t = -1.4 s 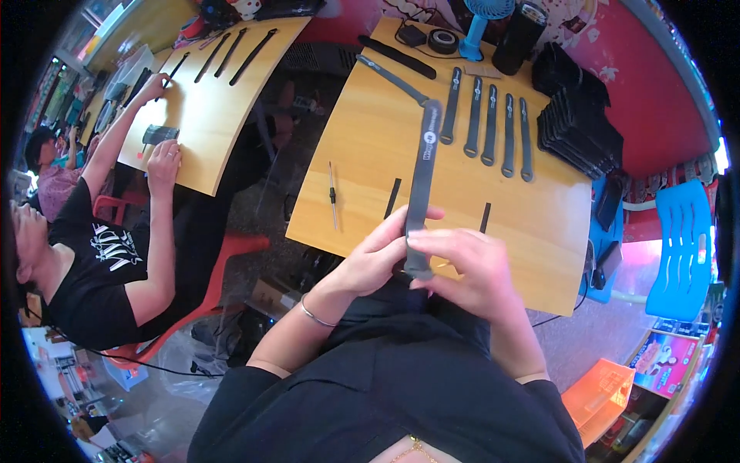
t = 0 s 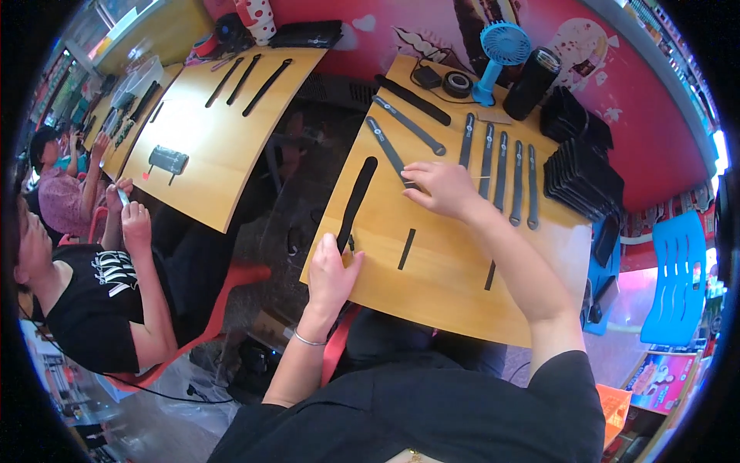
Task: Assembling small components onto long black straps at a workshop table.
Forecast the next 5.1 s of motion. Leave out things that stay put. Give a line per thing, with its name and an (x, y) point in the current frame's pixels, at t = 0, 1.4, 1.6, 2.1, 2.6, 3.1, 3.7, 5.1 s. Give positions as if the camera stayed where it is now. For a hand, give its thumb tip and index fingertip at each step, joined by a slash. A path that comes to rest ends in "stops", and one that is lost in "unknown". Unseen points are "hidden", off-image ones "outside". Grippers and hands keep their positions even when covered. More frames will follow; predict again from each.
dark strap with white logo: (355, 204) (460, 243) (453, 250) (403, 232) (395, 227) (401, 227) (417, 214) (369, 243)
dark strap with white logo: (355, 204) (460, 243) (453, 250) (403, 232) (395, 227) (401, 227) (417, 214) (369, 243)
thin metal pick tool: (351, 243) (488, 312) (476, 321) (494, 284) (507, 302) (513, 316) (517, 302) (466, 311)
left hand: (365, 252)/(342, 246) (459, 308)/(444, 300) (452, 316)/(436, 306) (403, 254)/(429, 253) (412, 256)/(431, 236) (427, 265)/(433, 237) (433, 271)/(446, 241) (440, 279)/(441, 254)
right hand: (416, 189)/(411, 175) (488, 299)/(490, 274) (473, 321)/(472, 302) (495, 296)/(490, 283) (499, 302)/(484, 285) (497, 313)/(497, 296) (508, 314)/(503, 294) (465, 307)/(460, 278)

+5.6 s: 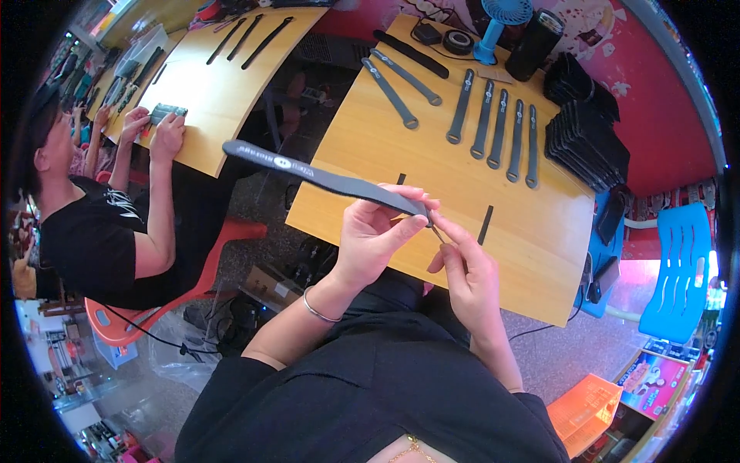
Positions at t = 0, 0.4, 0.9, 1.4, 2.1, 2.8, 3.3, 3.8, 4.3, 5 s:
dark strap with white logo: (330, 181) (323, 186) (383, 152) (434, 130) (416, 136) (431, 135) (429, 138) (440, 137) (424, 133) (411, 144)
dark strap with white logo: (330, 181) (323, 186) (383, 152) (434, 130) (416, 136) (431, 135) (429, 138) (440, 137) (424, 133) (411, 144)
thin metal pick tool: (443, 243) (434, 242) hidden hidden (458, 232) (453, 234) (453, 234) (451, 233) (446, 235) (444, 243)
left hand: (424, 219)/(423, 190) (418, 217)/(416, 193) (440, 219)/(435, 185) (454, 212)/(443, 211) (447, 219)/(448, 209) (441, 218)/(440, 213) (444, 221)/(439, 206) (440, 220)/(435, 214) (435, 219)/(428, 217) (425, 232)/(411, 235)
right hand: (447, 245)/(438, 211) (437, 243)/(428, 214) (454, 238)/(445, 218) (468, 226)/(460, 203) (464, 233)/(458, 210) (458, 234)/(453, 211) (454, 233)/(449, 210) (453, 235)/(447, 211) (448, 236)/(443, 214) (444, 242)/(438, 220)

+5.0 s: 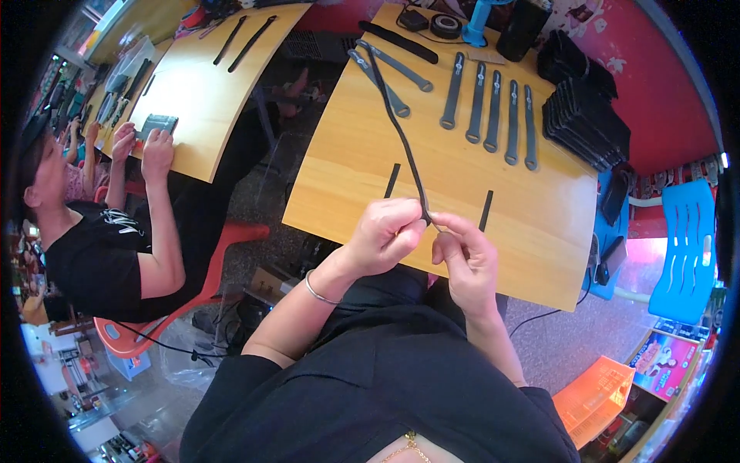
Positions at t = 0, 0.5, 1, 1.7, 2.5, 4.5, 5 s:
dark strap with white logo: (401, 134) (407, 158) (395, 149) (408, 141) (419, 217) (405, 214) (382, 166)
dark strap with white logo: (401, 134) (407, 158) (394, 149) (407, 141) (418, 212) (570, 205) (568, 206)
thin metal pick tool: (443, 235) (464, 227) (468, 226) (471, 224) (465, 267) hidden hidden
left hand: (422, 224)/(409, 229) (436, 228)/(438, 240) (444, 228)/(445, 226) (446, 232)/(429, 239) (442, 266)/(437, 274) (425, 253)/(416, 241) (353, 199)/(401, 173)
right hand: (443, 234)/(435, 212) (438, 235)/(451, 211) (446, 226)/(445, 216) (452, 223)/(449, 222) (453, 265)/(454, 242) (531, 235)/(535, 226) (402, 182)/(403, 181)

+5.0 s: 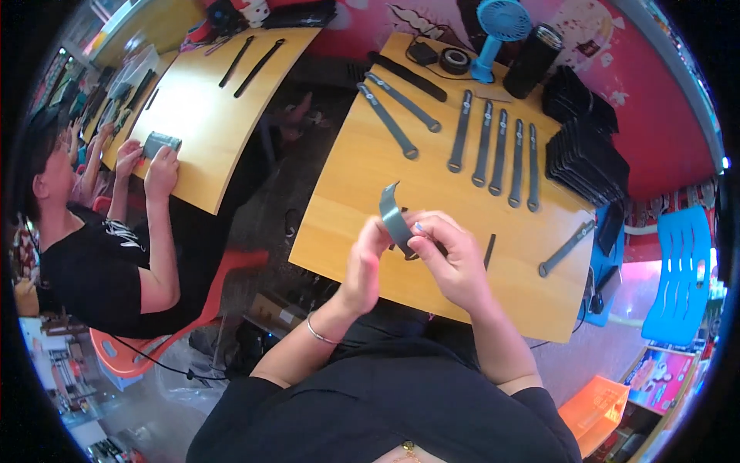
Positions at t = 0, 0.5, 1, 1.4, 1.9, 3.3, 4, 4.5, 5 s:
dark strap with white logo: (394, 220) (359, 161) (379, 159) (372, 153) stops
dark strap with white logo: (568, 248) (568, 248) (568, 248) (575, 242) (568, 258) (370, 232) (373, 226) (355, 216) (394, 201)
thin metal pick tool: hidden (408, 177) (426, 172) (564, 258) (556, 283) (482, 274) (458, 282) (461, 277) (487, 264)
left hand: (369, 258)/(412, 225) (353, 135)/(340, 118) (385, 167)/(381, 143) (381, 165)/(378, 143) (446, 245)/(453, 228) (427, 255)/(442, 232) (421, 249)/(438, 228) (436, 256)/(439, 228) (466, 251)/(471, 232)
right hand: (414, 236)/(413, 234) (395, 180)/(405, 175) (416, 178)/(429, 169) (548, 247)/(566, 245) (543, 283)/(560, 282) (484, 273)/(477, 251) (460, 281)/(462, 243) (464, 280)/(453, 250) (483, 262)/(473, 240)

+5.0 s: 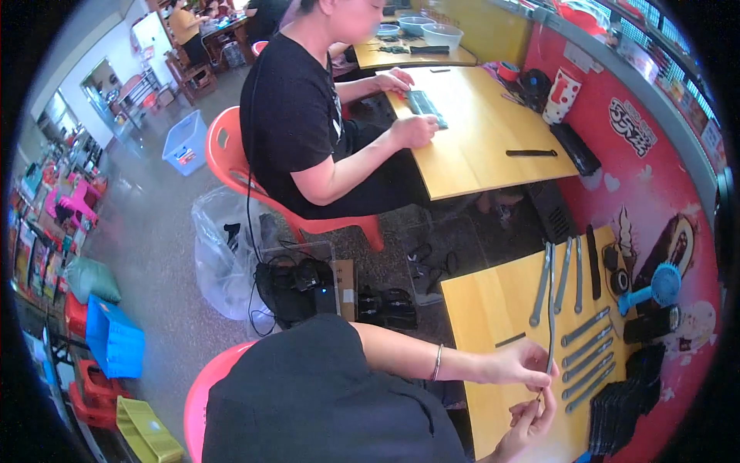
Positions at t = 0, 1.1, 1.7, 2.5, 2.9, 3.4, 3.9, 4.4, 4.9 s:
dark strap with white logo: (550, 318) (578, 323) (593, 316) (595, 335) (597, 344) (594, 341) (589, 333) (589, 337) (582, 323)
thin metal pick tool: (538, 402) hidden hidden (548, 391) hidden hidden hidden hidden (537, 376)
left hand: (551, 379)/(559, 373) (557, 388)/(555, 380) (552, 371)/(554, 370) (552, 376)/(557, 374) (552, 378)/(556, 376) (550, 375)/(552, 375) (548, 368)/(551, 368) (549, 367)/(550, 365) (544, 363)/(547, 363)
right hand: (538, 398)/(546, 382) (551, 393)/(563, 378) (543, 389)/(560, 374) (545, 390)/(563, 377) (542, 392)/(561, 380) (538, 393)/(560, 378) (538, 388)/(556, 374) (539, 385)/(554, 375) (540, 379)/(554, 367)

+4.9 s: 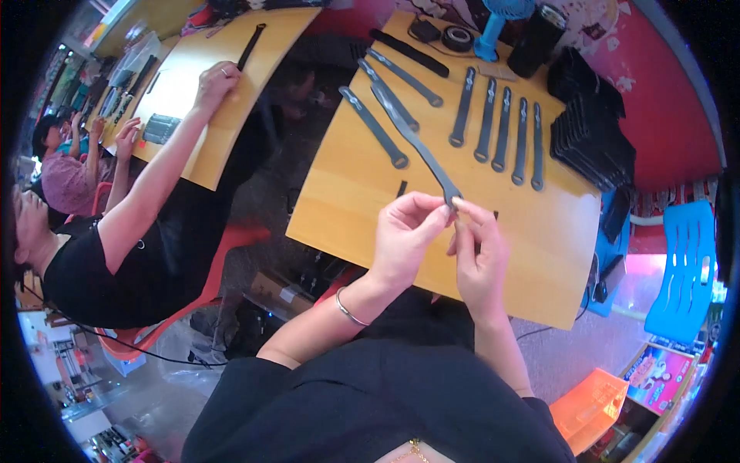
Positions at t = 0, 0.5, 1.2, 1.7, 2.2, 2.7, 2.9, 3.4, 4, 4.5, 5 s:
dark strap with white logo: (419, 146) (398, 146) (382, 151) (395, 146) (413, 142) (408, 139) (409, 144) (413, 151) (418, 150) (437, 136) (429, 140)
left hand: (447, 204)/(450, 201) (443, 207)/(442, 204) (445, 213)/(440, 208) (447, 207)/(440, 205) (449, 212)/(446, 206) (453, 215)/(451, 204) (452, 214)/(450, 209) (451, 214)/(448, 211) (450, 215)/(455, 222) (444, 214)/(450, 215) (437, 222)/(427, 227)
right hand: (462, 221)/(462, 199) (453, 227)/(456, 199) (453, 227)/(454, 199) (456, 221)/(456, 200) (461, 224)/(456, 206) (463, 229)/(460, 209) (461, 229)/(458, 209) (456, 228)/(458, 207) (456, 231)/(460, 210) (458, 229)/(459, 212) (459, 234)/(456, 218)

